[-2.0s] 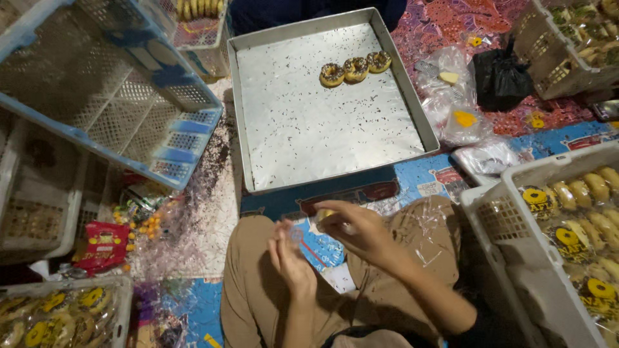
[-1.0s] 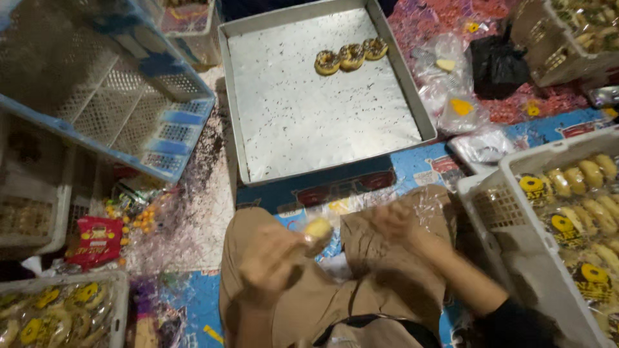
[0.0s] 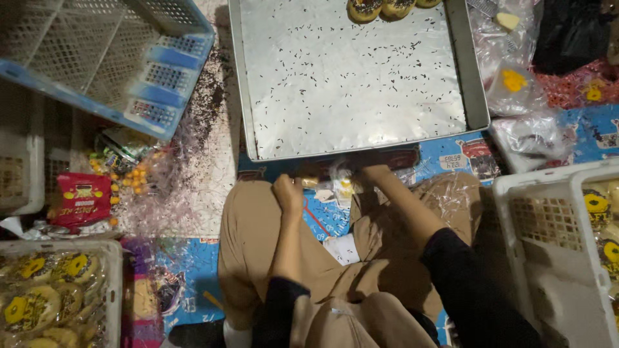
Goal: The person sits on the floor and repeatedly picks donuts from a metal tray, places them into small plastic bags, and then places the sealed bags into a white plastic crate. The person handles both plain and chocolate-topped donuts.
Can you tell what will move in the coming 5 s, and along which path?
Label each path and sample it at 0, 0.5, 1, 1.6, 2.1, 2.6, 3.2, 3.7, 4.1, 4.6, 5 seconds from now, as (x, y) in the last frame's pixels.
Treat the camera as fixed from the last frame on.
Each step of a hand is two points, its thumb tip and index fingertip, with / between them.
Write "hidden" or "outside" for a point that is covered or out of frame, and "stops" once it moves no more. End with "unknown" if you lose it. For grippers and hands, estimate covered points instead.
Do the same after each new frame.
chocolate sprinkle donut: (365, 9) (365, 9) (365, 9) (342, 3) (330, 181) (343, 219) (386, 332) (364, 292) (322, 289) (296, 242) (308, 184)
clear plastic bag with yellow logo: hidden hidden (401, 187) (224, 167) (275, 161) (338, 222) (391, 343) (368, 303) (323, 297) (296, 242) (308, 184)
left hand: (298, 177)/(292, 181) (334, 198)/(323, 188) (412, 224)/(419, 206) (200, 169)/(211, 162) (264, 163)/(269, 144) (321, 202)/(323, 178) (366, 272)/(360, 262) (354, 296)/(353, 292) (300, 243)/(298, 239) (285, 244)/(277, 253) (298, 177)/(291, 179)
right hand: (349, 173)/(345, 153) (331, 162)/(329, 150) (392, 223)/(391, 199) (330, 23)/outside (336, 201)/(381, 128) (344, 247)/(368, 223) (391, 285)/(383, 258) (364, 298)/(367, 290) (380, 261)/(364, 226) (317, 233)/(316, 244) (348, 160)/(349, 148)

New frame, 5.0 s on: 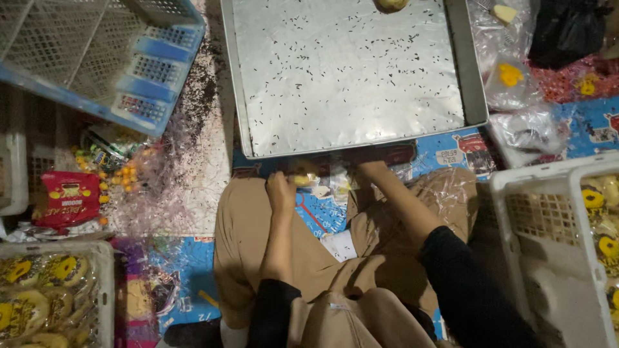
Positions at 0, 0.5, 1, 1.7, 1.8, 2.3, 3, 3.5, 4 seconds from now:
chocolate sprinkle donut: (391, 3) (391, 3) (391, 3) (333, 116) (348, 156) (354, 186) (348, 195) (352, 215) (303, 203)
clear plastic bag with yellow logo: hidden (365, 186) (263, 160) (252, 149) (266, 154) (304, 185) (304, 200) (329, 234) (303, 218)
left hand: (294, 173)/(286, 175) (362, 193)/(363, 185) (242, 148)/(247, 144) (213, 147)/(226, 130) (225, 151)/(241, 135) (309, 191)/(276, 159) (312, 199)/(287, 175) (355, 284)/(333, 205) (326, 229)/(328, 190)
right hand: (344, 155)/(346, 143) (366, 203)/(360, 194) (370, 59)/(387, 42) (332, 131)/(357, 74) (343, 174)/(385, 110) (360, 228)/(422, 172) (364, 228)/(387, 197) (351, 255)/(406, 223) (366, 245)/(389, 209)

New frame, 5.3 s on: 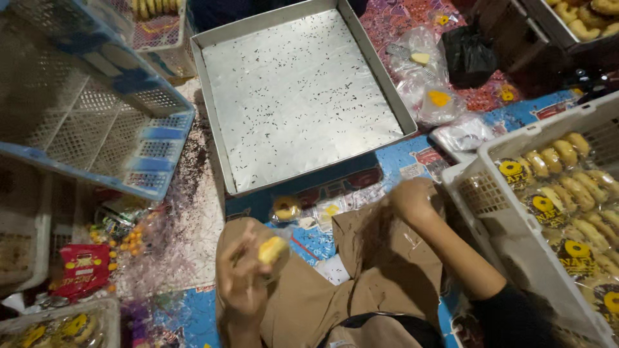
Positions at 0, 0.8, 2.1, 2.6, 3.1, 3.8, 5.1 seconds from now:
chocolate sprinkle donut: hidden hidden hidden (602, 5) outside (366, 131) (332, 180)
clear plastic bag with yellow logo: hidden hidden (281, 128) hidden hidden (283, 151) (326, 180)
left hand: (271, 258)/(263, 254) (259, 258)/(255, 262) (261, 117)/(271, 116) unknown
right hand: (364, 207)/(360, 187) (314, 221)/(315, 228) (392, 85)/(378, 89) (601, 5)/(618, 0) outside (372, 151)/(398, 101) (341, 199)/(333, 158)

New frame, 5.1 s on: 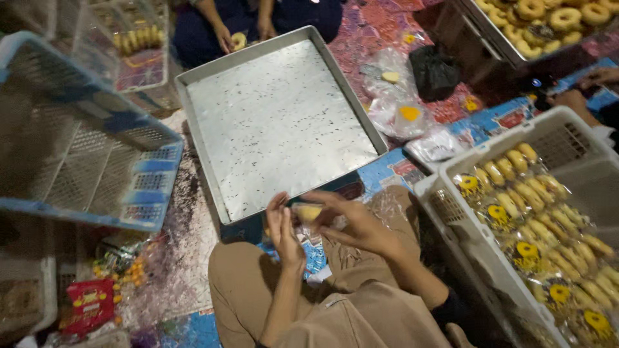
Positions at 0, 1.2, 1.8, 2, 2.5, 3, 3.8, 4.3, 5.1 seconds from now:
bagged donut: hidden hidden (275, 223) (275, 223) (275, 223) (275, 223) (275, 223) (278, 224) (317, 224)
chocolate sprinkle donut: hidden hidden (277, 229) (277, 229) (277, 229) (277, 229) (277, 229) (281, 228) (329, 224)
chocolate sprinkle donut: hidden hidden hidden hidden (275, 231) (283, 224) (367, 227) (513, 165) (511, 146)
chocolate sprinkle donut: (308, 213) (291, 240) (277, 272) (248, 252) (287, 272) (363, 217) (376, 237) (505, 169) (497, 173)
clear plastic bag with yellow logo: hidden hidden (277, 229) (277, 229) (277, 229) (277, 229) (277, 229) (281, 228) (329, 224)
clear plastic bag with yellow logo: hidden hidden hidden hidden (275, 231) (283, 224) (367, 227) (513, 165) (511, 146)
clear plastic bag with yellow logo: (302, 213) (293, 240) (277, 272) (248, 252) (287, 272) (363, 218) (377, 237) (505, 169) (498, 172)
left hand: (289, 213)/(286, 195) (265, 232)/(264, 228) (254, 242)/(253, 243) (233, 267)/(233, 268) (273, 267)/(270, 266) (289, 241)/(280, 218) (352, 230)/(374, 221) (309, 241)/(301, 210) (332, 232)/(331, 214)
right hand: (317, 231)/(306, 194) (336, 208)/(331, 198) (284, 235)/(285, 238) (267, 248)/(267, 255) (296, 272)/(280, 260) (348, 232)/(370, 193) (367, 251)/(369, 198) (490, 183)/(520, 147) (401, 238)/(414, 188)

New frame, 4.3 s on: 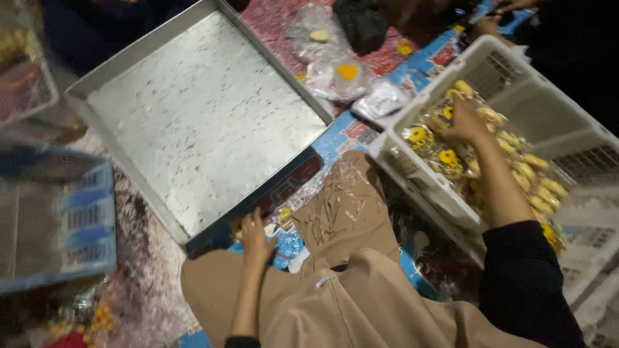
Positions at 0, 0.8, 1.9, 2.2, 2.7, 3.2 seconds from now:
square metal tray: (198, 121) (198, 121) (198, 121) (198, 131) (203, 128) (82, 196)
bagged donut: (241, 228) (281, 218) hidden hidden hidden hidden
chocolate sprinkle donut: (246, 232) (293, 214) hidden hidden hidden hidden
clear plastic bag with yellow logo: (246, 232) (293, 214) hidden hidden hidden hidden
left hand: (277, 238)/(260, 210) (296, 225)/(291, 205) (163, 243)/(132, 250) (180, 232)/(177, 231) (187, 251)/(177, 242) (177, 285)/(175, 266)
right hand: (435, 132)/(456, 89) (361, 226)/(362, 171) (399, 165)/(392, 153) (266, 170)/(273, 176) (282, 162)/(294, 134) (5, 274)/outside

